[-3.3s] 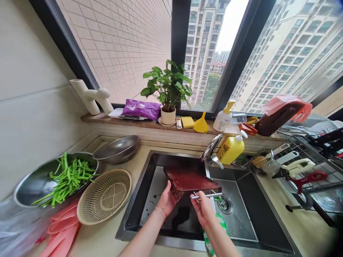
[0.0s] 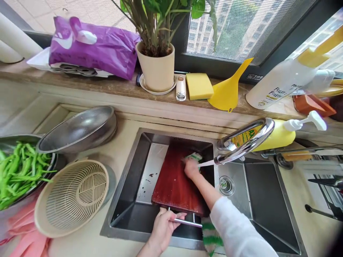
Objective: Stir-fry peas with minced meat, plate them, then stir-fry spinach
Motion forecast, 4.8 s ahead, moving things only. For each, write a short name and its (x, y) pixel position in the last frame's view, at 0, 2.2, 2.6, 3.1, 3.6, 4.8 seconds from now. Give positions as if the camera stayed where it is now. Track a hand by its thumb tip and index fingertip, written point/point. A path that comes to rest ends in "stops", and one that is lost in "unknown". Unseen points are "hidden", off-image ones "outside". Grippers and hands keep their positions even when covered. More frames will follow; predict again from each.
dark red wooden cutting board: (180, 180) (199, 155) (201, 156) (198, 154) (196, 167) outside
small green-and-white striped dishcloth: (193, 157) (227, 173) (214, 186) (208, 182) (217, 186) (217, 186)
left hand: (176, 217)/(169, 207) (205, 153)/(198, 150) (213, 154)/(209, 156) (213, 154)/(210, 156) (204, 158)/(203, 163) unknown
right hand: (181, 165)/(182, 161) (237, 178)/(231, 167) (225, 186)/(221, 181) (229, 185)/(224, 185) (229, 160)/(238, 150) (199, 253)/outside

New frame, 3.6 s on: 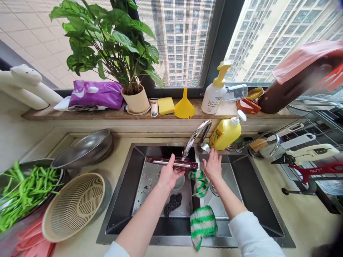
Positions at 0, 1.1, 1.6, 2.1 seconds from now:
dark red wooden cutting board: (171, 163) (118, 250) outside outside
right hand: (205, 157)/(211, 148) (172, 225)/outside outside outside

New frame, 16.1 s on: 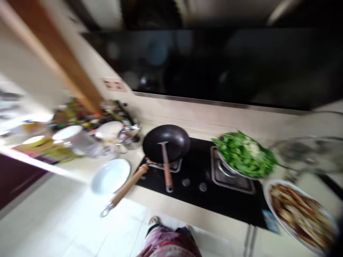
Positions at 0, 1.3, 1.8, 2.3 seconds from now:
white lidded plastic jug: (72, 139) (72, 139) (72, 139) (60, 146)
small white-lidded seasoning container: (107, 151) (98, 152) stops

